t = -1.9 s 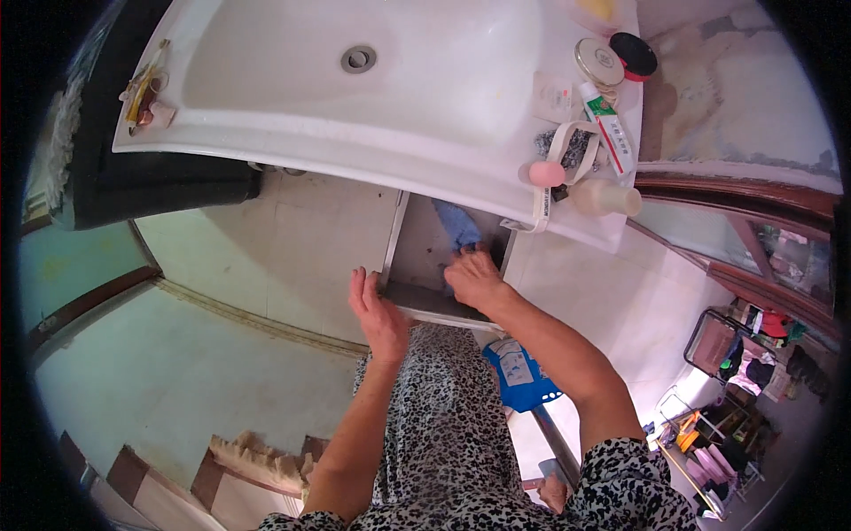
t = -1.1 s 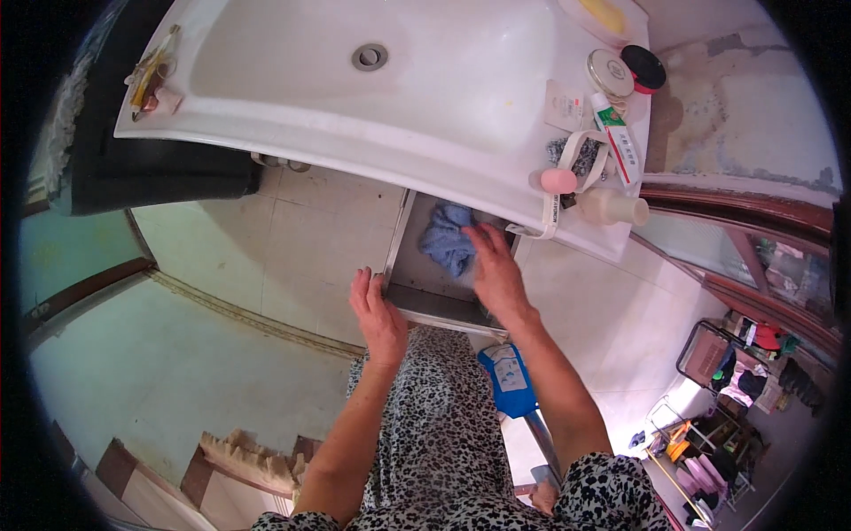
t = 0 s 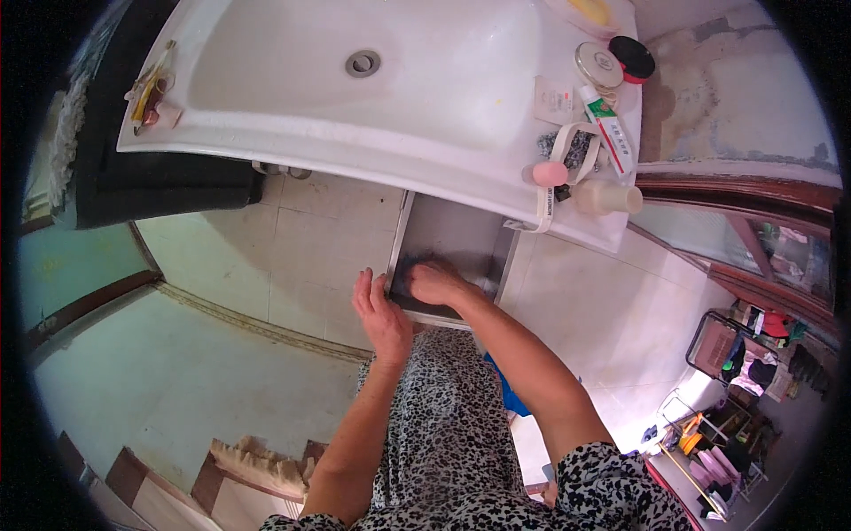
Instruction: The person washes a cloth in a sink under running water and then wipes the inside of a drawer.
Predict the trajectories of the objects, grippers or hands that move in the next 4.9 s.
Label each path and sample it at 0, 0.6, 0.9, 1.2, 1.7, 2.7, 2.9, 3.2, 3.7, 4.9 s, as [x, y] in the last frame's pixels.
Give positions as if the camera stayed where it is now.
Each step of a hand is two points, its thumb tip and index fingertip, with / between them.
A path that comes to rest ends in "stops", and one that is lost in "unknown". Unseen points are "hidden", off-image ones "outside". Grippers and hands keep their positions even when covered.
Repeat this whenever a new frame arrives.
blue cloth: [415, 269] [345, 319] [311, 318] [349, 309] [402, 202] [455, 247] [466, 258] [457, 261] [333, 316] [456, 240]
left hand: [388, 302]/[383, 277] [310, 327]/[301, 307] [279, 355]/[290, 328] [337, 325]/[334, 310] [408, 253]/[407, 243] [485, 248]/[471, 237] [491, 272]/[480, 267] [487, 284]/[478, 285] [299, 288]/[299, 299] [433, 321]/[432, 310]
right hand: [412, 283]/[410, 279] [348, 298]/[342, 299] [309, 344]/[302, 334] [356, 360]/[350, 335] [480, 312]/[447, 312] [503, 315]/[466, 314] [502, 316]/[468, 313] [503, 318]/[468, 314] [461, 350]/[444, 351] [471, 257]/[456, 247]

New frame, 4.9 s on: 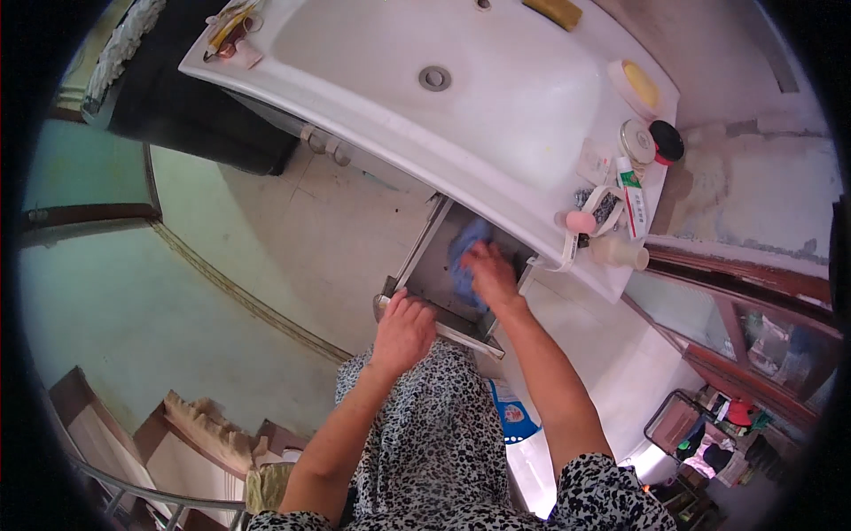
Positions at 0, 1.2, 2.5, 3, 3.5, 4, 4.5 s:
blue cloth: [467, 256] [473, 216] [460, 225] [462, 240] [455, 269] [455, 247] [471, 215]
left hand: [430, 321]/[432, 310] [429, 298]/[425, 293] [430, 300]/[428, 294] [435, 296]/[432, 289] [432, 297]/[432, 285] [421, 295]/[423, 268] [421, 297]/[423, 270]
right hand: [476, 275]/[465, 263] [449, 225]/[459, 205] [447, 255]/[454, 243] [481, 230]/[497, 210] [455, 293]/[460, 293] [474, 254]/[475, 228] [463, 236]/[465, 217]

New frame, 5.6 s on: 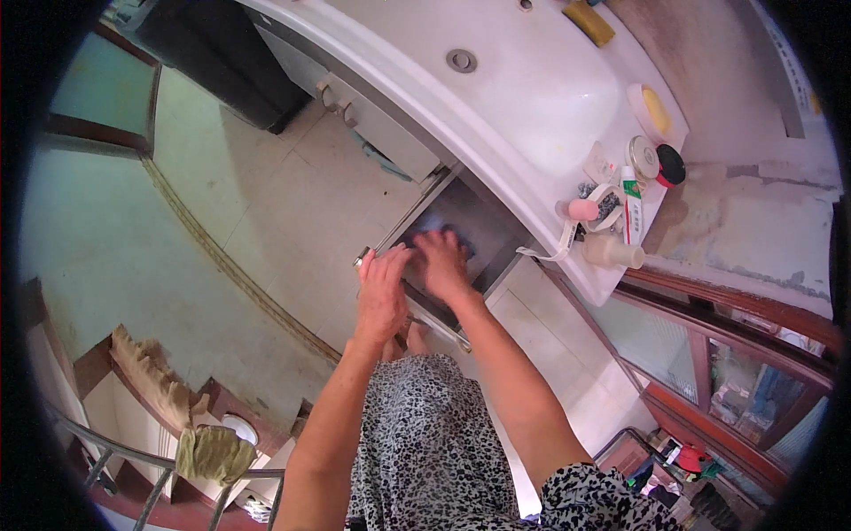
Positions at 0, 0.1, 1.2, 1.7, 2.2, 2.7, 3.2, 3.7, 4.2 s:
blue cloth: [445, 240] [437, 250] [452, 276] [425, 275] [428, 275] [460, 231] [449, 251] [441, 257] [430, 319]
left hand: [394, 282]/[409, 251] [393, 284]/[408, 252] [348, 304]/[347, 290] [383, 302]/[367, 272] [400, 301]/[362, 271] [403, 309]/[362, 276] [417, 309]/[366, 272] [419, 307]/[365, 271] [388, 296]/[353, 268]
right hand: [426, 251]/[424, 235] [425, 271]/[419, 254] [486, 240]/[478, 225] [430, 282]/[426, 271] [437, 265]/[439, 251] [445, 250]/[458, 233] [430, 290]/[427, 282] [447, 307]/[446, 300] [469, 319]/[440, 313]

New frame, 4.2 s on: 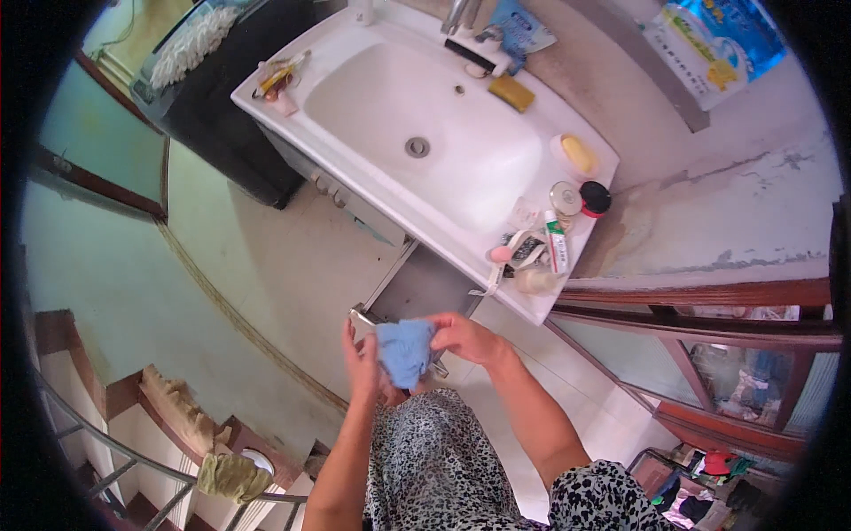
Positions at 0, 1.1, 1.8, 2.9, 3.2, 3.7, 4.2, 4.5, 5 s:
blue cloth: [404, 349] [469, 344] [458, 316] [380, 369] [379, 376] [368, 354] stops
steel wool scrubber: [524, 248] [515, 237] [548, 231] [411, 341] [420, 332] [420, 287] [415, 293] stops
left hand: [374, 336]/[348, 318] [502, 243]/[494, 237] [522, 241]/[529, 222] [367, 362]/[373, 337] [377, 383]/[376, 354] [408, 356]/[406, 340] [412, 348]/[408, 343] stops
right hand: [427, 343]/[408, 342] [478, 349]/[472, 326] [469, 319]/[463, 302] [419, 339]/[411, 329] [429, 336]/[432, 324] [416, 309]/[416, 294] [415, 303]/[417, 298] [417, 295]/[420, 295] [415, 303]/[419, 303]

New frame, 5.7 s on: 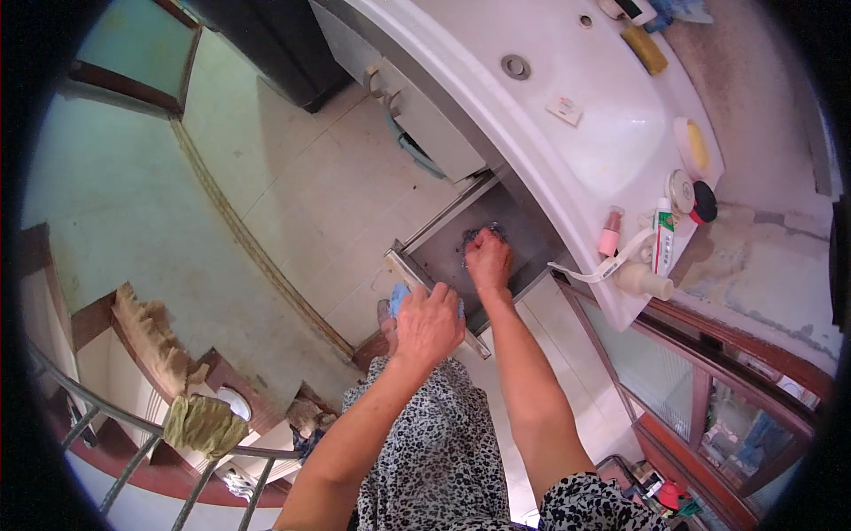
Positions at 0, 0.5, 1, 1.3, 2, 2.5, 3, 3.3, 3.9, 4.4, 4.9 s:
blue cloth: [400, 300] [398, 301] [401, 299] [397, 299] [398, 298] [399, 298] [398, 298] [398, 299] [400, 302] [398, 302] [418, 307]
steel wool scrubber: [481, 240] [479, 242] [476, 244] [431, 252] [462, 269] [456, 259] [434, 250] [433, 248] [430, 261] [437, 246] [467, 246]
left hand: [458, 315]/[448, 305] [457, 317]/[447, 305] [454, 317]/[445, 305] [458, 319]/[449, 304] [453, 319]/[445, 305] [454, 319]/[446, 307] [453, 320]/[448, 305] [453, 320]/[448, 304] [455, 320]/[449, 304] [454, 320]/[448, 305] [425, 312]/[423, 290]
right hand: [466, 247]/[469, 249] [468, 247]/[470, 246] [468, 249]/[471, 248] [439, 271]/[439, 264] [466, 286]/[467, 283] [451, 270]/[457, 258] [434, 261]/[436, 249] [433, 261]/[435, 247] [433, 266]/[433, 255] [435, 256]/[437, 246] [458, 249]/[466, 240]

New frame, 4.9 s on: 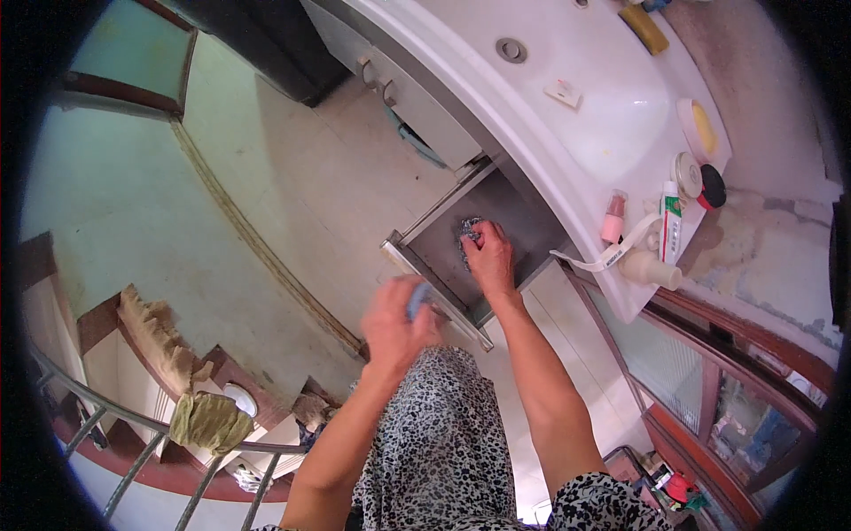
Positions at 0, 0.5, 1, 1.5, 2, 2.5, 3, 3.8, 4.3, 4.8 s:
blue cloth: [418, 299] [419, 289] [432, 301] [436, 306] [439, 304] [440, 303] [441, 305] [441, 305] [435, 304] [507, 240]
steel wool scrubber: [469, 235] [453, 252] [455, 276] [458, 262] [462, 248] [471, 216] [450, 253] [554, 279] [658, 212] [658, 212]
left hand: [425, 304]/[423, 281] [442, 312]/[451, 282] [442, 315]/[449, 289] [442, 315]/[447, 290] [444, 314]/[450, 288] [444, 317]/[450, 292] [443, 316]/[449, 290] [442, 313]/[449, 286] [434, 311]/[445, 287] [442, 290]/[436, 262]
right hand: [461, 238]/[469, 228] [454, 263]/[449, 254] [458, 288]/[455, 283] [455, 280]/[449, 274] [468, 259]/[464, 251] [474, 233]/[471, 229] [458, 254]/[456, 247] [547, 307]/[564, 289] [688, 270]/[693, 260] [512, 305]/[513, 288]

